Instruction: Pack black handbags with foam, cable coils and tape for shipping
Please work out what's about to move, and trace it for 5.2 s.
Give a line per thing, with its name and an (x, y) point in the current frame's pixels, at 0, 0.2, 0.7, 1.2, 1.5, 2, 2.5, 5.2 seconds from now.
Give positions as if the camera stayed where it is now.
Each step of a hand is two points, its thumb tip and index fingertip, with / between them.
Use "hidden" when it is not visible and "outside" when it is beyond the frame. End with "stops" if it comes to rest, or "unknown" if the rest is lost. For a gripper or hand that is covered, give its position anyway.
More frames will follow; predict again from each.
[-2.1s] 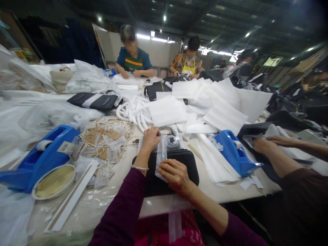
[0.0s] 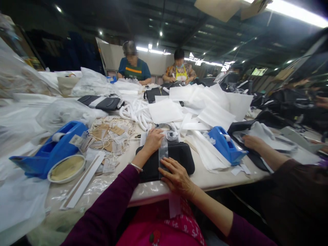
translucent paper strip: (163, 154) (165, 154) (165, 164) (166, 170) (166, 166) (164, 165) (164, 162) (166, 156)
left hand: (163, 138)/(166, 137) (163, 151)/(168, 150) (162, 163)/(170, 156) (164, 169)/(171, 161) (166, 172)/(172, 160) (166, 171)/(171, 159) (157, 164)/(163, 153) (162, 166)/(168, 159)
right hand: (163, 178)/(159, 170) (163, 177)/(159, 169) (189, 208)/(176, 197) (176, 208)/(168, 207) (173, 215)/(162, 213) (173, 199)/(161, 202) (166, 148)/(165, 151) (247, 156)/(252, 158)

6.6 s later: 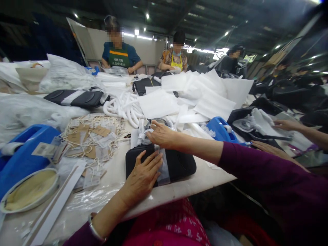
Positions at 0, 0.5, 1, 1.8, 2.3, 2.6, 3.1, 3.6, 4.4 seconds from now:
black handbag with paper band: (161, 164) (161, 164) (161, 164) (161, 164) (161, 164) (161, 164) (161, 164) (161, 164) (160, 157)
translucent paper strip: (162, 166) (163, 159) (163, 158) (163, 156) (163, 159) (162, 164) (163, 166) (161, 162) (160, 158)
left hand: (160, 172)/(166, 162) (159, 171)/(167, 162) (160, 172)/(167, 161) (159, 170)/(166, 161) (159, 172)/(166, 163) (159, 172)/(164, 162) (160, 172)/(165, 162) (158, 172)/(164, 161) (138, 158)/(129, 146)
right hand: (155, 140)/(153, 138) (179, 122)/(176, 122) (254, 134)/(249, 136) (253, 150)/(255, 153) (185, 148)/(186, 153) (158, 146)/(161, 150) (154, 145)/(157, 146) (157, 137)/(156, 127) unknown

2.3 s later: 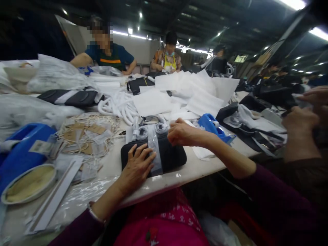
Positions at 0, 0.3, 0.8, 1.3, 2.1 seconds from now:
left hand: (152, 163)/(158, 155) (152, 163)/(156, 155) (152, 164)/(157, 155) (151, 163)/(156, 154) (132, 151)/(124, 141)
right hand: (174, 141)/(176, 145) (151, 141)/(154, 144) (147, 140)/(150, 141) (150, 133)/(149, 124) unknown

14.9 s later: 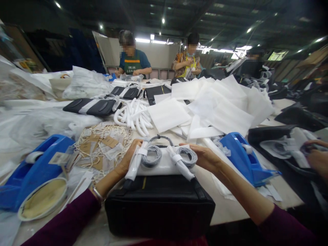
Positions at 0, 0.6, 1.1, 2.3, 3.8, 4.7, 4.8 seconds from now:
black handbag with wrapped handles: (160, 202) (159, 196) (158, 192) (160, 198) (161, 199) (162, 203) (162, 205)
white foam sheet: (161, 163) (163, 163) (163, 163) (163, 161) (160, 164) (161, 172) (161, 175)
grey wrapped cable coil: (187, 156) (186, 158) (186, 158) (186, 155) (182, 154) stops
left hand: (145, 150)/(144, 149) (145, 150)/(146, 146) (146, 150)/(147, 145) (144, 148)/(143, 149) (140, 169)/(140, 161) (129, 181)/(137, 176) (127, 185)/(134, 183)
right hand: (188, 151)/(181, 147) (184, 149)/(182, 147) (186, 155)/(183, 148) (182, 153)/(183, 143) (186, 169)/(184, 164) (189, 177)/(189, 177) (190, 178)/(190, 181)

